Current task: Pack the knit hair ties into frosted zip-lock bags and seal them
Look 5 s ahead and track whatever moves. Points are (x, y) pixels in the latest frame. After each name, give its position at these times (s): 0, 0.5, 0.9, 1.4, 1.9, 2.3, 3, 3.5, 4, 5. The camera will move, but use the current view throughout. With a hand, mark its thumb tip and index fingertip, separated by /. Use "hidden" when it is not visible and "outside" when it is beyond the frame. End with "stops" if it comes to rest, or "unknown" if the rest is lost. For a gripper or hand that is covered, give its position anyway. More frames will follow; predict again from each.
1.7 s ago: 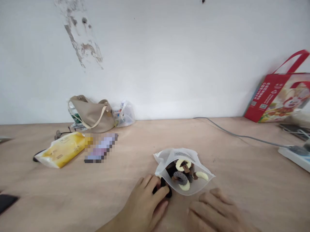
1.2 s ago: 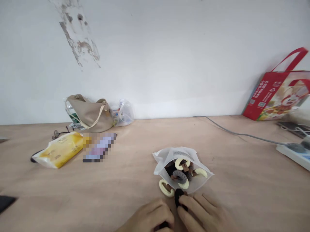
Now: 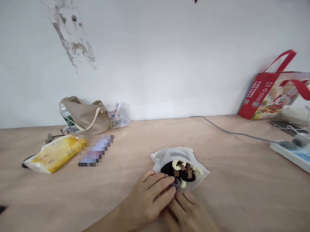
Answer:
frosted zip-lock bag: (178, 166) (175, 164) (174, 165) (171, 166) (178, 177) (178, 167) (174, 182) (171, 174) (174, 190) (164, 192)
bunch of knit hair ties: (179, 173) (175, 172) (174, 172) (173, 168) (177, 178) (179, 169) (169, 185) (172, 176) (173, 192) (166, 193)
left hand: (169, 192)/(175, 192) (156, 185)/(168, 183) (157, 176)/(164, 178) (152, 166)/(155, 170) (151, 162)/(153, 170) (148, 158)/(147, 155) (153, 172)/(147, 173) (141, 161)/(138, 166) (158, 183)/(160, 156) (172, 195)/(166, 164)
right hand: (167, 205)/(162, 208) (187, 189)/(174, 181) (176, 186)/(172, 178) (194, 175)/(189, 166) (200, 163)/(200, 172) (204, 148)/(202, 150) (170, 171)/(171, 177) (199, 168)/(202, 177) (192, 194)/(192, 186) (163, 220)/(162, 173)

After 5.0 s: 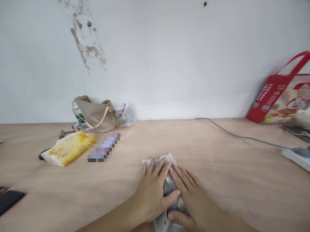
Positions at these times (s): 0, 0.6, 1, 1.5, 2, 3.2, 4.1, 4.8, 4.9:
frosted zip-lock bag: (170, 190) (173, 182) (174, 181) (174, 173) (175, 172) (178, 167) (177, 144) (171, 170) (168, 179)
bunch of knit hair ties: (171, 191) (174, 185) (174, 184) (174, 174) (174, 172) (175, 165) (177, 147) (171, 168) (167, 176)
left hand: (177, 194)/(171, 163) (176, 194)/(173, 165) (178, 191)/(173, 165) (171, 174)/(168, 155) (159, 154)/(160, 149) (164, 152)/(167, 145) (148, 129)/(149, 133) (162, 146)/(169, 152) (168, 154)/(174, 161)
right hand: (168, 217)/(168, 172) (171, 202)/(169, 166) (174, 206)/(171, 165) (176, 194)/(174, 158) (178, 173)/(175, 152) (194, 156)/(200, 156) (205, 147)/(209, 150) (200, 149)/(189, 162) (195, 152)/(187, 161)

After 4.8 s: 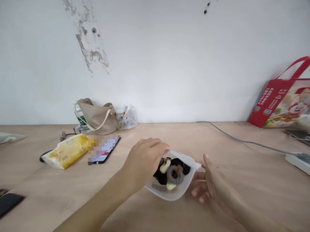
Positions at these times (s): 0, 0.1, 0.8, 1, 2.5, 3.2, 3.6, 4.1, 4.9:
frosted zip-lock bag: (172, 175) (169, 185) (174, 175) (180, 170) hidden (179, 157) (179, 164) (181, 167) (185, 164)
bunch of knit hair ties: (172, 173) (168, 182) (173, 174) (179, 180) (181, 180) (186, 208) (191, 213) (185, 214) (185, 214)
grey knit hair tie: hidden hidden hidden hidden (175, 147) (188, 181) (188, 186) stops
left hand: (164, 151)/(170, 156) (169, 159)/(175, 166) (155, 171)/(153, 169) (158, 167)/(159, 168) (171, 141)/(175, 144) (180, 170)/(194, 178) (176, 190)/(185, 185) (153, 161)/(153, 150) (171, 155)/(173, 151)
right hand: (201, 154)/(190, 166) (197, 156)/(188, 165) (194, 166)/(195, 174) (205, 167)/(201, 171) unknown

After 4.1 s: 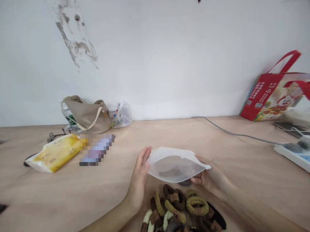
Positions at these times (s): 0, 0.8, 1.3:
left hand: (147, 160)/(147, 148) (166, 153)/(168, 148) (163, 152)/(167, 146)
right hand: (192, 156)/(189, 161) (194, 163)/(195, 148) (182, 175)/(176, 166)

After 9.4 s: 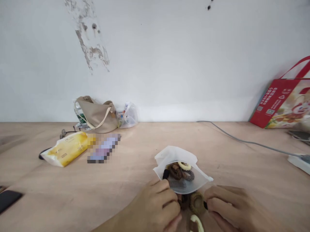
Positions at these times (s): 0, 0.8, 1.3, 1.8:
cream knit hair tie: (197, 223) hidden hidden (186, 170)

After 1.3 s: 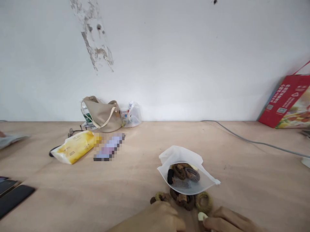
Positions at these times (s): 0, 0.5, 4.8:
left hand: outside (193, 231)/(181, 230) (180, 208)/(186, 209)

